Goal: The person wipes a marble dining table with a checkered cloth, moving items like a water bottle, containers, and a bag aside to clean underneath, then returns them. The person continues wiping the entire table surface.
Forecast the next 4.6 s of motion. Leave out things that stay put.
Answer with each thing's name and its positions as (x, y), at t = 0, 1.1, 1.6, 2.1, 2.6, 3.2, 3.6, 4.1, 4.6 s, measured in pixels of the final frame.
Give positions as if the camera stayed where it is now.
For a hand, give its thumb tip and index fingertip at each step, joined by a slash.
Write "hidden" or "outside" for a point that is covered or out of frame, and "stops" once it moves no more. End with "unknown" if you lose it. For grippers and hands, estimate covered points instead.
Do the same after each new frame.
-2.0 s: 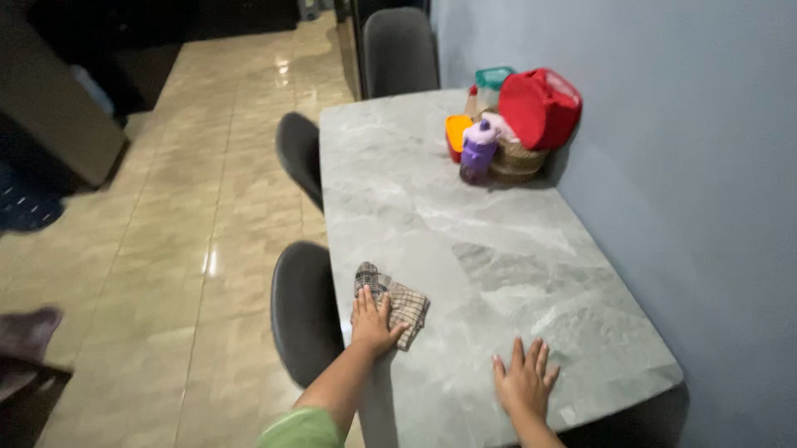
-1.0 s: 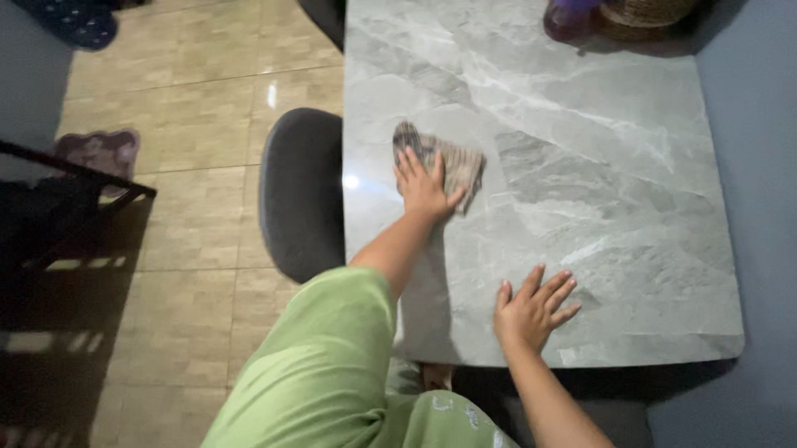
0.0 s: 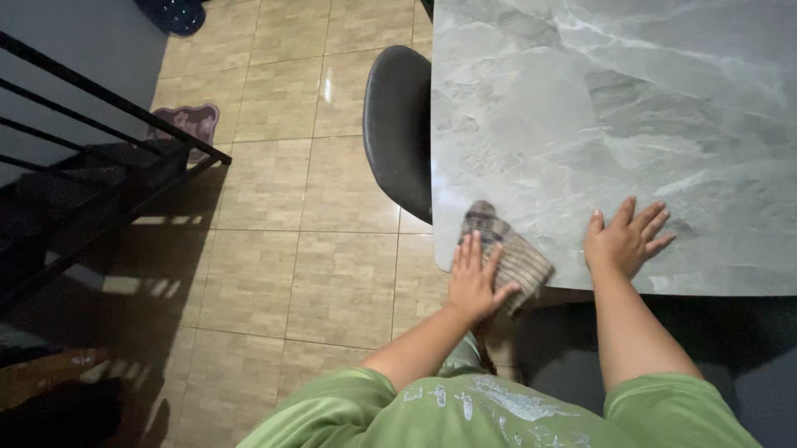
checkered cloth: (503, 256) (474, 114) (471, 250) (597, 236) (704, 232) (563, 256) (749, 263) outside (780, 19)
left hand: (514, 284)/(497, 242) (492, 136)/(471, 103) (492, 281)/(467, 236) (605, 282)/(614, 231) (679, 283)/(723, 239) (500, 240)/(514, 218) (584, 194)/(589, 160) (614, 177)/(598, 134) (614, 178)/(599, 136)
right hand: (594, 212)/(633, 196) (591, 217)/(631, 198) (591, 213)/(632, 196) (716, 222)/(764, 218) (721, 243)/(767, 229) (529, 265)/(541, 232) (713, 254)/(758, 235) (761, 186)/outside (733, 8)/outside

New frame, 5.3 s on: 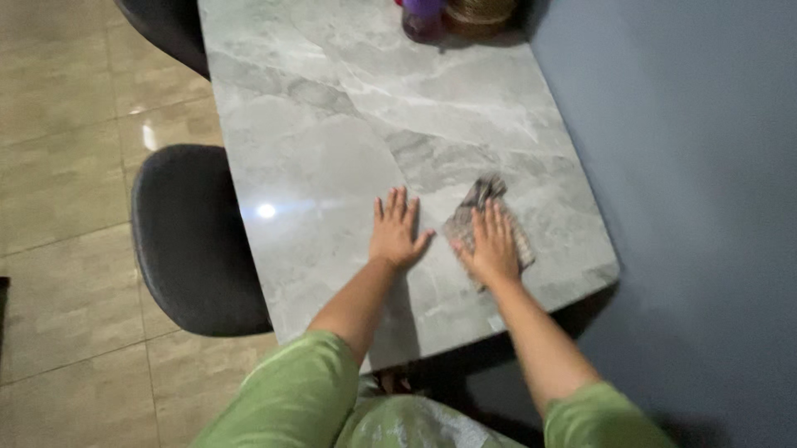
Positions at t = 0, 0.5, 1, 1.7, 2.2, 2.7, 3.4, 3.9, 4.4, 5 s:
checkered cloth: (488, 230) (553, 215) (460, 86) (453, 314) (427, 159) (365, 81) (387, 318) (333, 242) (258, 140) (293, 281)
left hand: (431, 233)/(412, 196) (432, 234)/(415, 197) (431, 233)/(414, 196) (354, 209)/(345, 183) (322, 225)/(293, 202) (322, 227)/(293, 202) (285, 222)/(274, 202) (178, 246)/(149, 237) (167, 245)/(139, 234) (178, 243)/(151, 231)
right hand: (455, 243)/(478, 208) (519, 206)/(560, 187) (432, 88)/(454, 60) (423, 318)/(452, 284) (393, 157)/(424, 131) (337, 95)/(349, 64) (360, 348)/(364, 300) (303, 265)/(313, 222) (226, 157)/(236, 120) (272, 314)/(271, 274)

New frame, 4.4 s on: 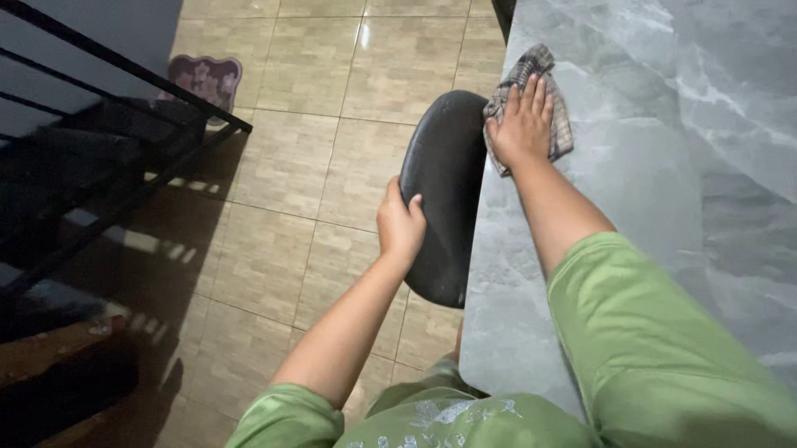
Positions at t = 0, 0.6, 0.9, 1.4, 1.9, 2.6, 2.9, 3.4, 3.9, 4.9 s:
checkered cloth: (528, 112) (500, 278) (498, 362) (512, 188) (507, 252) (614, 390) outside (525, 304) (615, 393) (533, 365)
left hand: (415, 196)/(397, 175) (416, 192)/(400, 171) (417, 209)/(397, 181) (416, 214)/(399, 190) (415, 212)/(399, 190) (461, 302)/(465, 291) (461, 307)/(467, 291) (434, 299)/(478, 306) (463, 313)/(480, 313) (438, 318)/(439, 304)
right hand: (487, 119)/(516, 81) (466, 298)/(481, 259) (472, 390)/(476, 344) (478, 196)/(496, 162) (473, 266)/(484, 231) (577, 389)/(599, 357) (780, 418)/outside (481, 303)/(516, 270) (571, 388)/(617, 361) (501, 388)/(514, 354)

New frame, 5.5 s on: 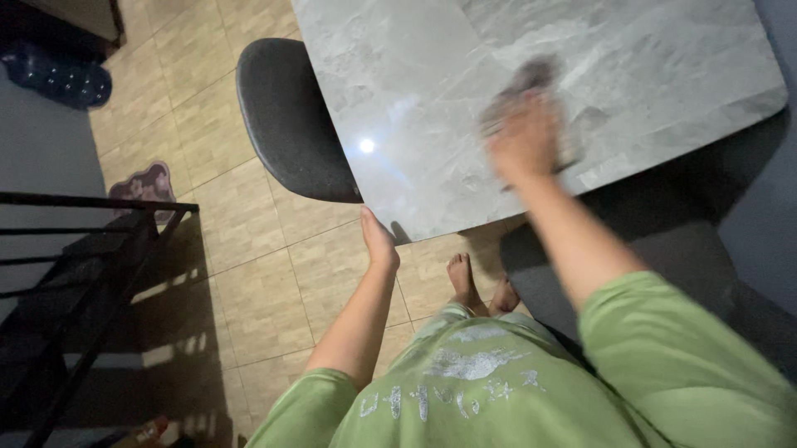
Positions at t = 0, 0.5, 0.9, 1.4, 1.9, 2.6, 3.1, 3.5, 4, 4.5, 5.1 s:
checkered cloth: (528, 122) (506, 173) (736, 103) outside outside (590, 169) outside outside (529, 110) (496, 84) outside
left hand: (364, 211)/(371, 203) (446, 174)/(425, 156) (531, 123)/(512, 79) (532, 124)/(512, 80) (531, 122)/(512, 80) (506, 118)/(494, 88) (428, 99)/(409, 69) (424, 96)/(407, 67) (426, 100)/(407, 73) (421, 100)/(402, 79) (426, 100)/(404, 79)
right hand: (492, 137)/(518, 98) (484, 198)/(482, 160) (691, 108)/(739, 66) outside outside (548, 167)/(588, 128) outside outside (497, 126)/(516, 85) (460, 91)/(494, 53) outside

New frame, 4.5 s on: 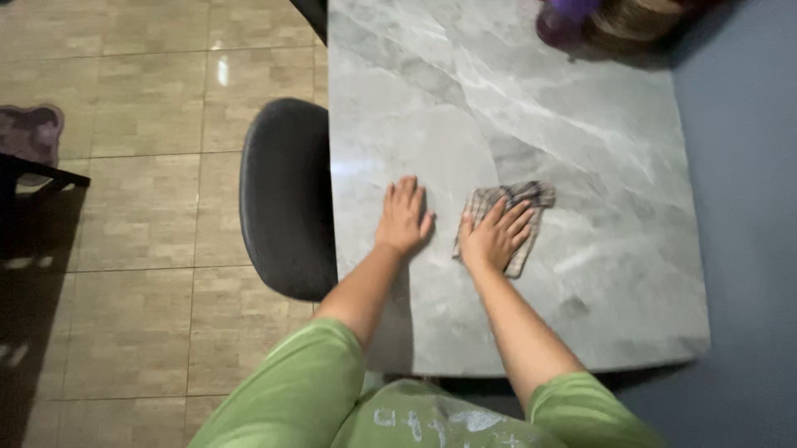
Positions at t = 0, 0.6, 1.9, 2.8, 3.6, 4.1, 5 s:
checkered cloth: (501, 225) (461, 62) (410, 164) (372, 233) (389, 333) (390, 271) (381, 185)
left hand: (430, 212)/(418, 184) (438, 218)/(421, 186) (337, 229)/(337, 221) (357, 259)/(348, 234) (425, 350)/(387, 301) (424, 282)/(387, 240) (412, 194)/(380, 155)
right hand: (466, 217)/(507, 198) (433, 68)/(448, 36) (378, 181)/(388, 144) (355, 260)/(343, 225) (463, 311)/(469, 286) (456, 317)/(470, 289) (457, 317)/(471, 289)

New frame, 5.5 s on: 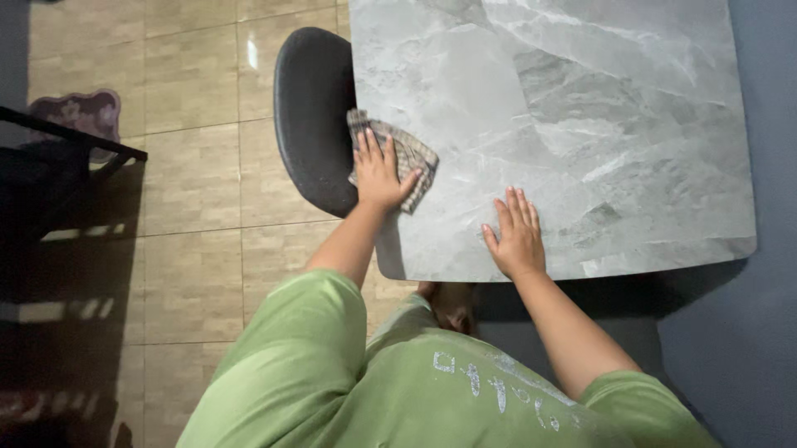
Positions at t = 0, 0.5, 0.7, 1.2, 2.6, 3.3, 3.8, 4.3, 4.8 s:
checkered cloth: (391, 161) (404, 236) (407, 254) (409, 249) (419, 192) (498, 247) (445, 159) (441, 226) (500, 236)
left hand: (419, 171)/(387, 135) (431, 249)/(399, 210) (435, 268)/(403, 228) (439, 261)/(400, 219) (350, 235)/(382, 224) (382, 231)/(390, 228) (386, 234)/(394, 228) (356, 234)/(394, 239) (364, 238)/(388, 241)
right hand: (484, 225)/(497, 199) (484, 226)/(498, 199) (484, 226)/(498, 199) (484, 226)/(498, 198) (389, 210)/(396, 157) (471, 257)/(491, 215) (413, 157)/(444, 124) (415, 235)/(437, 195) (469, 228)/(517, 207)

